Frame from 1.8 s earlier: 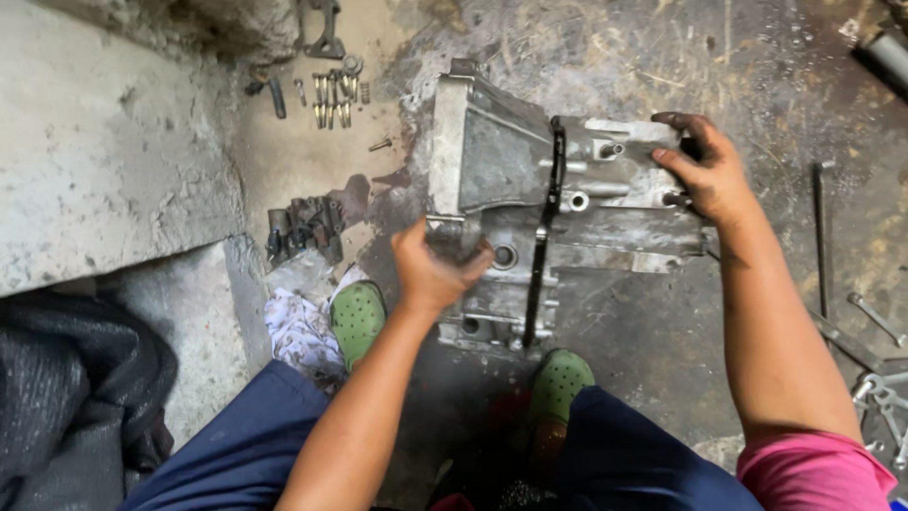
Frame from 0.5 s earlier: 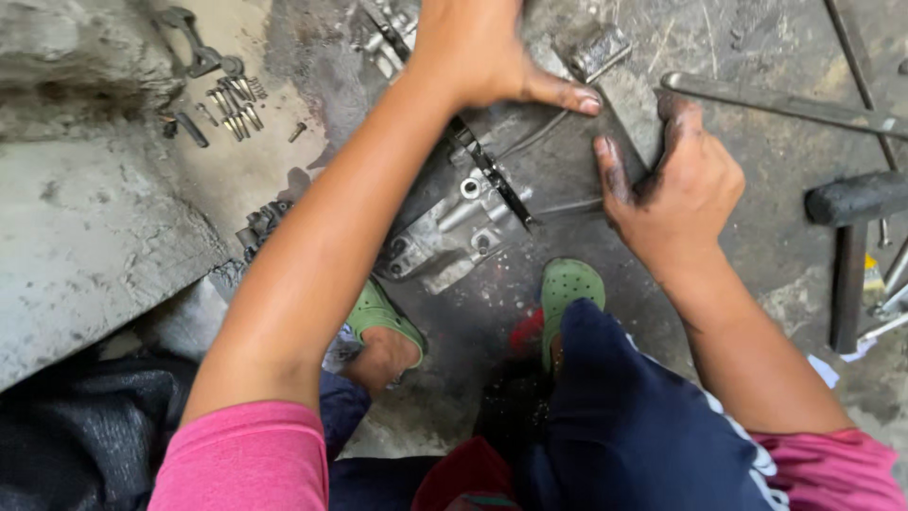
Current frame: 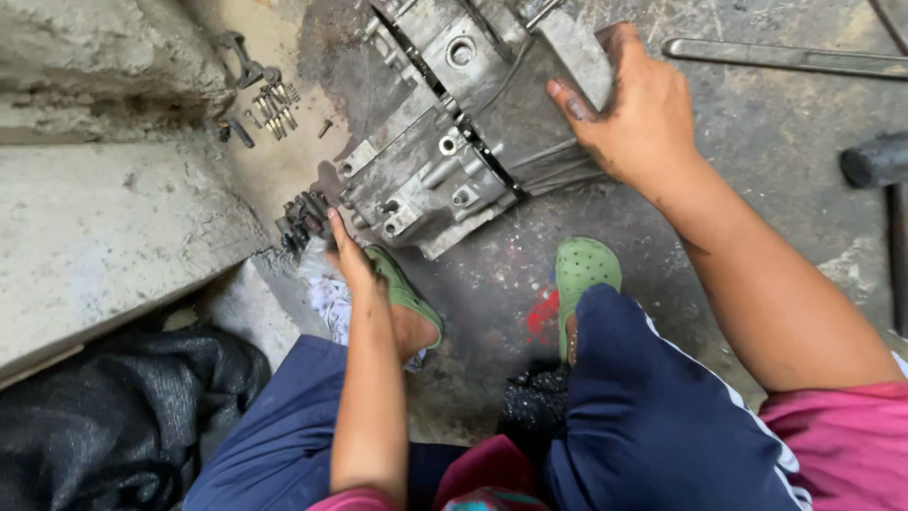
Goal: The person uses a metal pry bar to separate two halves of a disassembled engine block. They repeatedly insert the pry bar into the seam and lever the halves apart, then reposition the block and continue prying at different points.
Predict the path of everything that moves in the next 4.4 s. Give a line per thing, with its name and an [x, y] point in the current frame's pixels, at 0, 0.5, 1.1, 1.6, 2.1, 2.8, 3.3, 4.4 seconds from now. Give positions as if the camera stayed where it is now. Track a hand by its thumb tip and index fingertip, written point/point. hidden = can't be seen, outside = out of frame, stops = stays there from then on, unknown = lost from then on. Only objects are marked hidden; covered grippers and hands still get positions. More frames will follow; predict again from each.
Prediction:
grey metal engine block: [461, 121] [475, 122] [655, 50] [650, 6] [616, 44] [597, 76] [628, 78] [636, 62]
left hand: [322, 204]/[330, 209] [338, 193]/[364, 176] [446, 26]/[467, 28] [438, 18]/[453, 37] [422, 76]/[440, 67] [492, 114]/[428, 104] [561, 84]/[507, 46] [583, 73]/[527, 42]
right hand: [548, 93]/[597, 48] [605, 136]/[642, 116] [807, 78]/[893, 50] [806, 53]/[841, 57] [716, 172]/[745, 173] [728, 194]/[769, 195] [865, 144]/[846, 116] outside

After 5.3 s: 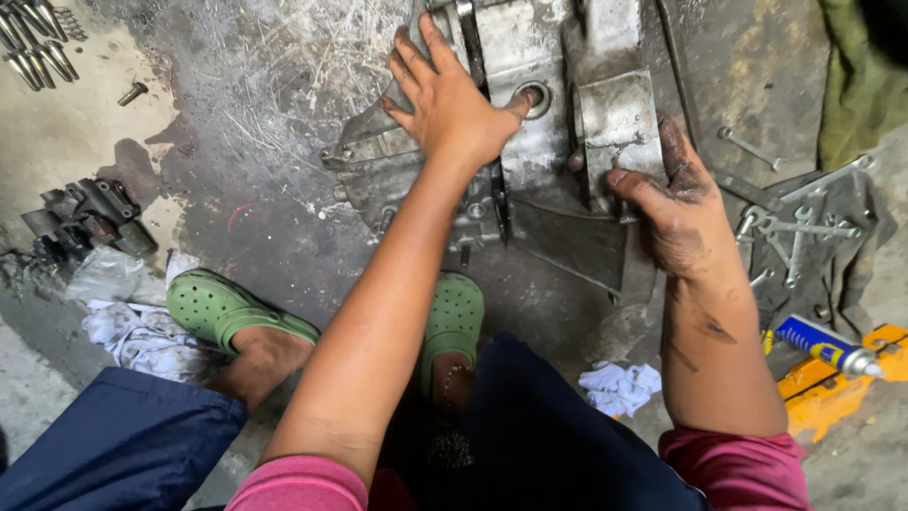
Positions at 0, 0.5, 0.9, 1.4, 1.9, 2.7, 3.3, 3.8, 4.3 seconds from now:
grey metal engine block: [518, 153] [515, 147] [511, 143] [512, 134] [515, 141] [520, 152] [518, 131] [517, 137] [507, 105]
left hand: [529, 101]/[412, 15] [529, 95]/[418, 11] [484, 106]/[456, 81] [510, 95]/[461, 78] [507, 110]/[480, 84] [487, 221]/[429, 138] [368, 143]/[324, 133] [352, 129]/[340, 151] [303, 124]/[368, 112]
right hand: [612, 178]/[633, 110] [613, 178]/[631, 115] [614, 183]/[631, 116] [620, 179]/[637, 115] [614, 179]/[633, 111] [647, 179]/[668, 122] [628, 189]/[658, 177] [606, 161]/[655, 151] [616, 94]/[665, 72]

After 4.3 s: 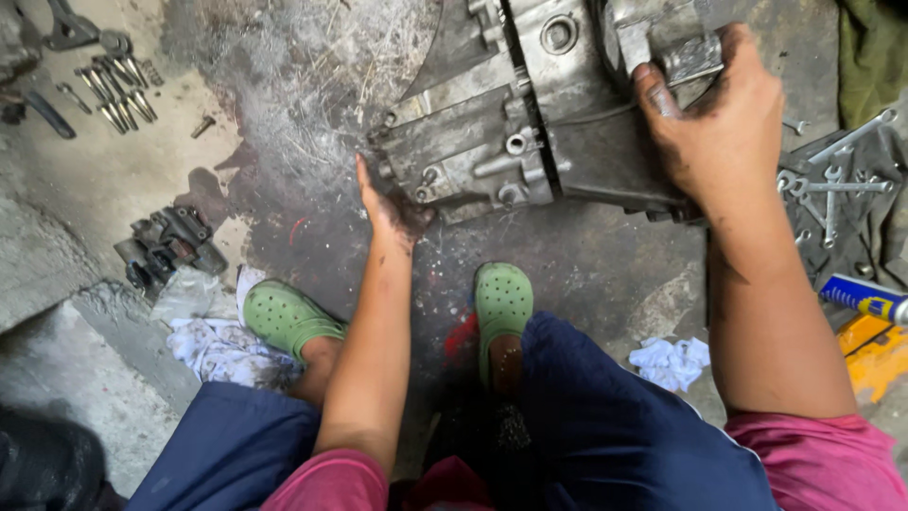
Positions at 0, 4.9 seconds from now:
grey metal engine block: [546, 99] [563, 125]
left hand: [355, 141]/[408, 124] [508, 203]/[547, 104]

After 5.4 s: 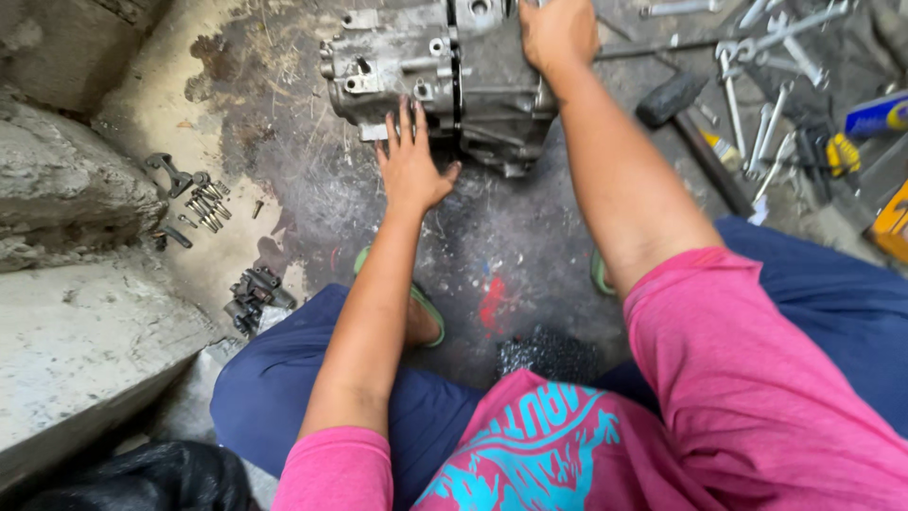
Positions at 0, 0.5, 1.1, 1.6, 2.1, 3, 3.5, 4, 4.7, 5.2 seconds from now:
grey metal engine block: [447, 78] [436, 59] [453, 33] [468, 22] [458, 32] [439, 81] [437, 83] [438, 81] [423, 74] [418, 71]
long flat metal pry bar: [667, 47] [667, 47] [667, 47] [642, 70] [672, 29] outside outside outside outside outside
left hand: [466, 164]/[416, 84] [535, 141]/[481, 34] [527, 142]/[511, 63] [513, 160]/[499, 92] [519, 157]/[502, 85] [552, 96]/[544, 41] [547, 89]/[538, 33] [543, 91]/[536, 33] [526, 107]/[521, 45] [493, 142]/[496, 85]
right hand: outside outside/[568, 11] [600, 56]/[626, 50] [591, 119]/[594, 85] [637, 58]/[644, 31] unknown

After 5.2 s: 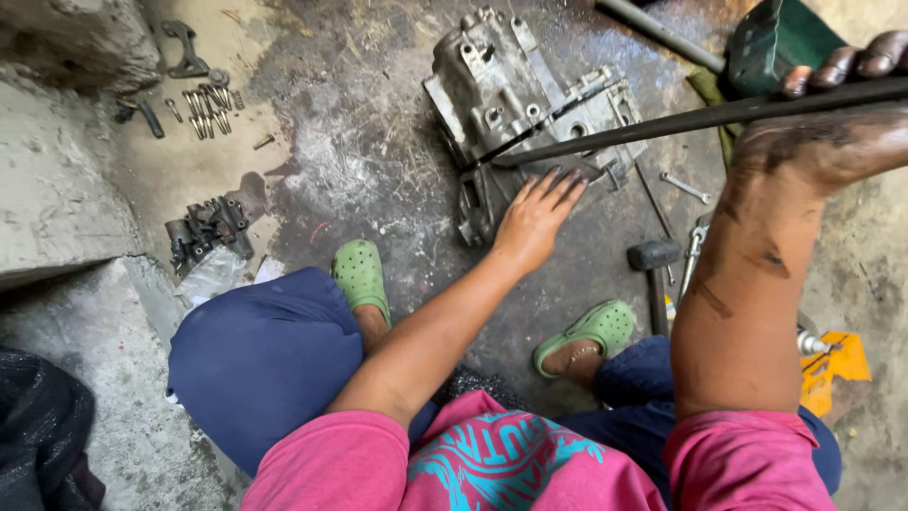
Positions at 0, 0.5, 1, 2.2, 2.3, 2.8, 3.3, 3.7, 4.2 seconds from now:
grey metal engine block: [528, 125] [520, 122] [519, 127] [518, 138] stops
long flat metal pry bar: [695, 121] [669, 54] [694, 99] [657, 152] [655, 179] [653, 158] [651, 179] [675, 162] [727, 124]
left hand: [552, 217]/[585, 178] [556, 217]/[582, 178] [588, 222]/[594, 180] [597, 213]/[609, 193] [597, 215]/[608, 197] [606, 217]/[617, 201] [601, 229]/[614, 188] [604, 218]/[612, 197] [600, 219]/[612, 199]
right hand: outside/[878, 68] outside [905, 54]/[855, 17] outside/[842, 177] outside/[840, 193] outside/[878, 201] [889, 227]/[855, 229] outside/[887, 179] outside

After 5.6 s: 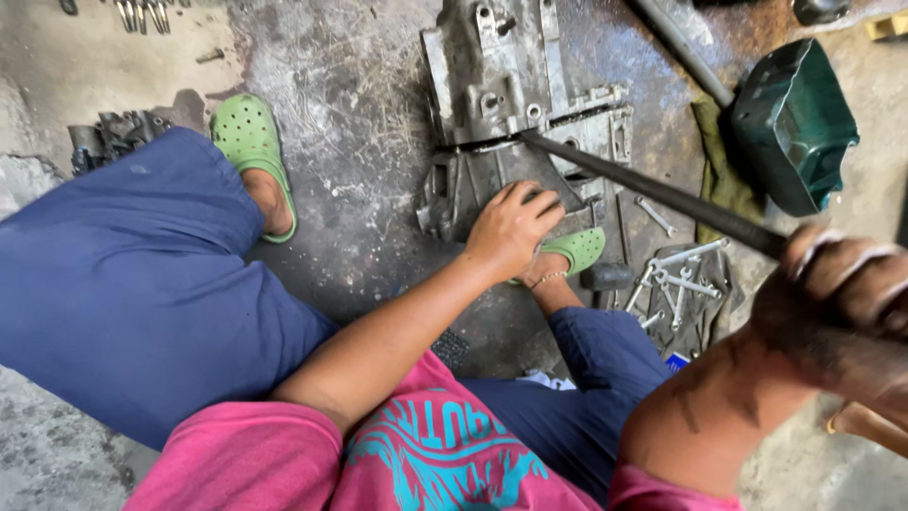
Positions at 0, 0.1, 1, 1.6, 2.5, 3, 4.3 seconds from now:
grey metal engine block: [514, 125] [512, 123] [512, 119] [518, 117] [518, 123] [521, 122] [530, 107]
long flat metal pry bar: [709, 216] [705, 225] [733, 235] [708, 243] [697, 222] [719, 248] [819, 207]
left hand: [540, 232]/[557, 209] [538, 230]/[558, 209] [543, 230]/[561, 205] [539, 231]/[555, 210] [532, 239]/[553, 213] [526, 233]/[552, 205] [494, 182]/[532, 159]
right hand: [890, 355]/[857, 348] [883, 380]/[864, 349] outside/[884, 337] outside/[854, 327] [858, 354]/[785, 294] [894, 406]/[808, 331] outside

